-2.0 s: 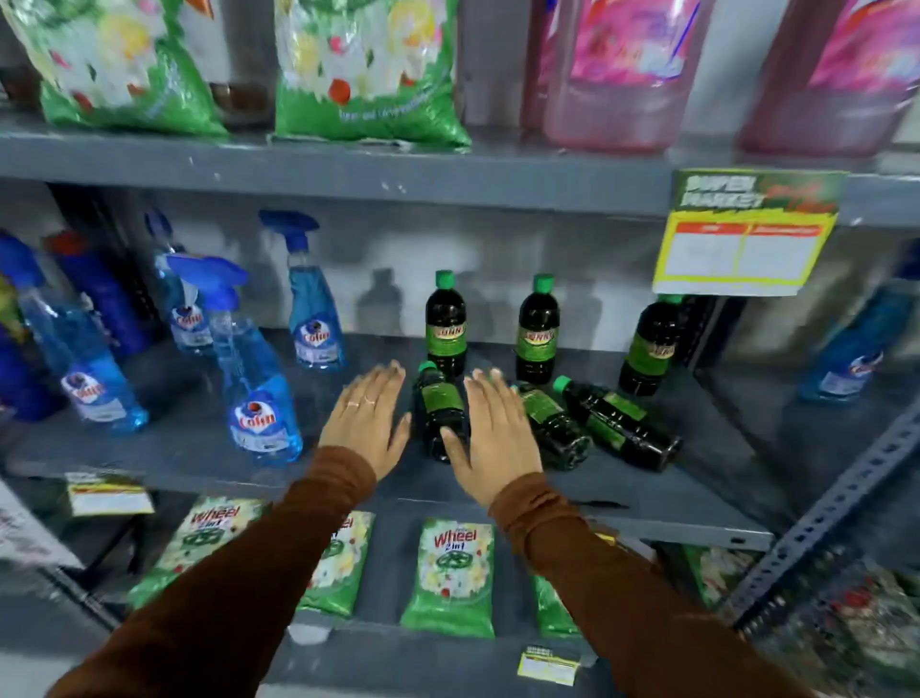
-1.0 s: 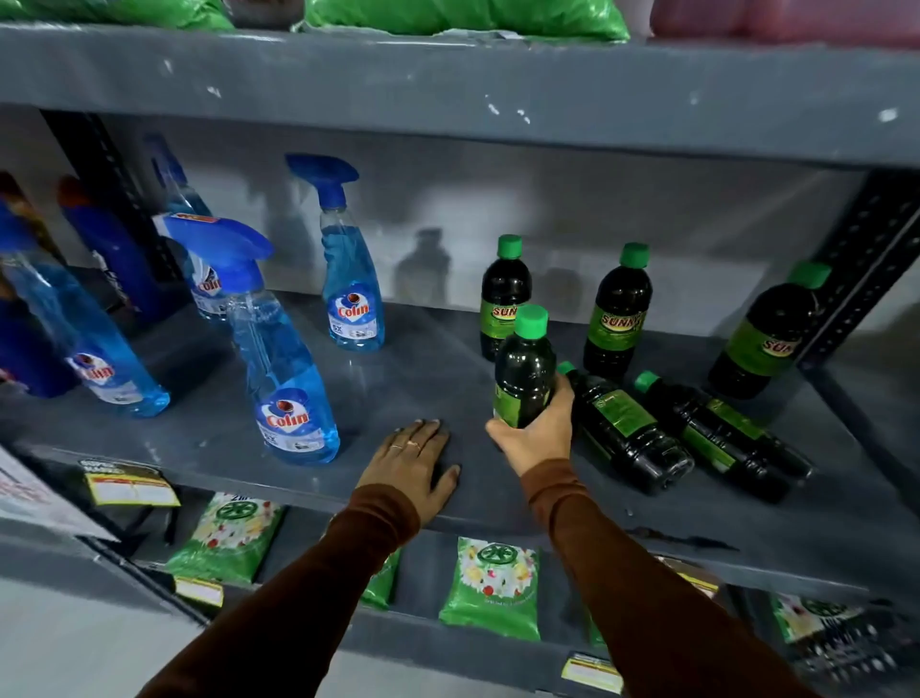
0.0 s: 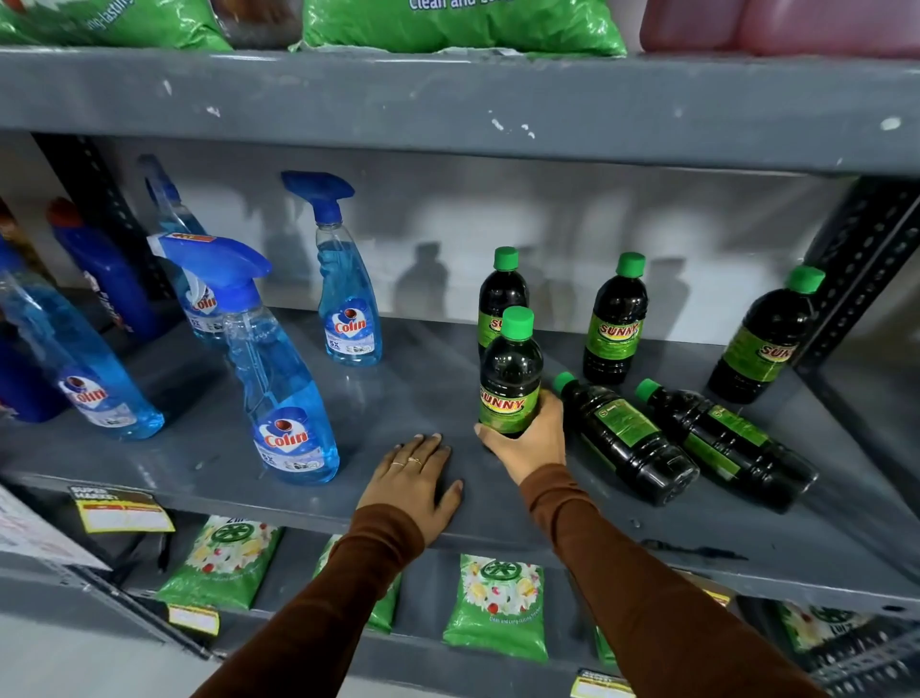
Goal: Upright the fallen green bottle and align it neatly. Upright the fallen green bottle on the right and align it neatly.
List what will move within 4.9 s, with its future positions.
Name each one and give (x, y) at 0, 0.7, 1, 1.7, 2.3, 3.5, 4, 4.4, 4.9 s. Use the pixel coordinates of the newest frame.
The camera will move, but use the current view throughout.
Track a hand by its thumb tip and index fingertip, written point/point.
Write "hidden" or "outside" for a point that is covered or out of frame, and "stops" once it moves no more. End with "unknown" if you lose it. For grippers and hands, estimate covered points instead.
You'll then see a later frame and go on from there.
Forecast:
dark Sunny bottle with green cap: (510, 379) (507, 447) stops
dark Sunny bottle with green cap: (627, 438) (627, 438) (622, 429) (635, 393) (637, 395) (640, 390) (656, 419) (687, 471) (697, 477)
left hand: (459, 479)/(445, 437) (482, 563)/(447, 460) (483, 564)/(450, 461) (490, 536)/(439, 480) (492, 548)/(446, 464) (492, 553)/(448, 460) (491, 556)/(446, 460) (502, 546)/(442, 466) (501, 540)/(435, 490)
right hand: (475, 431)/(526, 393) (475, 515)/(522, 455) (582, 488)/(593, 421) (604, 449)/(670, 435) (599, 452)/(678, 426) (589, 431)/(689, 413) (624, 477)/(670, 430) (648, 535)/(694, 474) (742, 475)/(760, 430)

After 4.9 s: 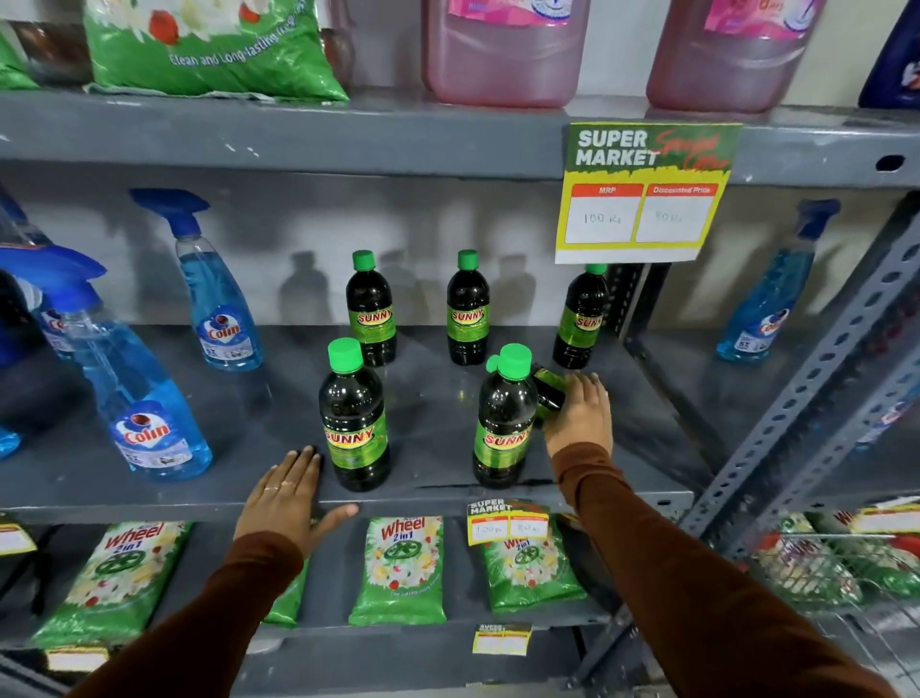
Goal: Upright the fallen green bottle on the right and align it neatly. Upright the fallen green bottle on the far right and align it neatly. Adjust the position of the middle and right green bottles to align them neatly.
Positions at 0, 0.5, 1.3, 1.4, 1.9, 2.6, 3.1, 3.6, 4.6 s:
dark Sunny bottle with green cap: (551, 390) (564, 352) (598, 370) (601, 369) (604, 378) (619, 385) (643, 415) (642, 423) (642, 423)
left hand: (358, 495)/(310, 469) (356, 489)/(307, 482) (358, 495)/(312, 462) (357, 496)/(310, 461) (355, 502)/(312, 453) (357, 503)/(314, 445) (358, 498)/(317, 448) (362, 518)/(333, 449) (454, 442)/(464, 448)
right hand: (555, 417)/(568, 381) (549, 395)/(588, 372) (551, 403)/(630, 392) (561, 411)/(636, 392) (580, 423)/(661, 403) (584, 422)/(635, 404) (599, 454)/(649, 430) (424, 463)/(422, 441) (541, 444)/(532, 432)

